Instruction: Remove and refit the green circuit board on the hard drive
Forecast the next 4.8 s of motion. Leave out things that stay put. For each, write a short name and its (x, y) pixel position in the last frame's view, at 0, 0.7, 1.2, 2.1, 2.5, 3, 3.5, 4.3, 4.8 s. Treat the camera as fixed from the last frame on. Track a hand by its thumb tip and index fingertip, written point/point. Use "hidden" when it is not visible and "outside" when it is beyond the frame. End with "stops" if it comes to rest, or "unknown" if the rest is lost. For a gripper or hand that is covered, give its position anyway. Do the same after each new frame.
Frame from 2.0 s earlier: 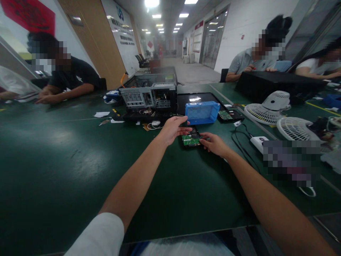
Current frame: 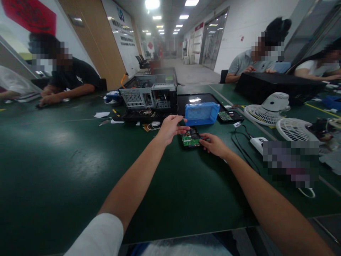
small screwdriver: (185, 125) (186, 125) (185, 125) (186, 125) (185, 125) (165, 125) (153, 133) (152, 130) (168, 127)
left hand: (184, 116)/(182, 117) (186, 117)/(187, 117) (185, 117)/(186, 119) (187, 118)/(188, 120) (187, 115)/(189, 119) (173, 111)/(170, 116) (155, 134)/(152, 130) (154, 136)/(152, 133) (168, 132)/(167, 131)

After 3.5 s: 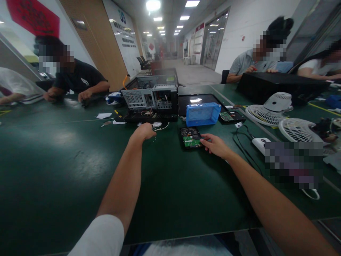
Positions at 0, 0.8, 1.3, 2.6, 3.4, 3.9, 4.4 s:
small screwdriver: (155, 134) (154, 130) (169, 128) (183, 136) (176, 147) stops
left hand: (157, 134)/(154, 131) (155, 136)/(154, 133) (169, 132)/(169, 131) (185, 140)/(187, 137) (186, 132)/(183, 136) (189, 135)/(187, 139) (188, 134)/(185, 137)
right hand: (201, 141)/(200, 136) (201, 140)/(200, 136) (197, 140)/(201, 134) (198, 141)/(200, 135) (200, 139)/(199, 134) (201, 137)/(207, 127) (193, 142)/(200, 127)

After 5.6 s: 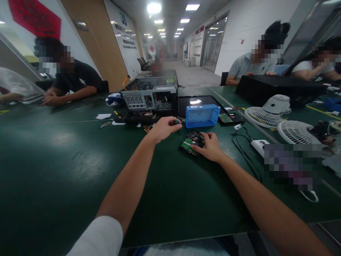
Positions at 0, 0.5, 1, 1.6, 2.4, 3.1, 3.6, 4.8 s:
left hand: (182, 126)/(182, 124) (184, 126)/(186, 119) (184, 122)/(184, 119) (181, 122)/(184, 120) (184, 122)/(187, 121) stops

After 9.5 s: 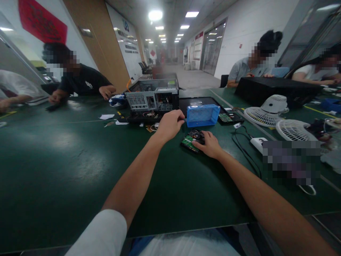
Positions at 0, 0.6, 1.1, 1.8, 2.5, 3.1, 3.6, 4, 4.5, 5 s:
left hand: (183, 121)/(185, 120) (191, 124)/(188, 123) (186, 121)/(187, 120) (186, 120)/(189, 120) (188, 120)/(186, 121) (190, 123)/(187, 120) (186, 119)/(185, 120) (188, 120)/(186, 121) (184, 119)/(187, 119) (186, 120)/(187, 120)

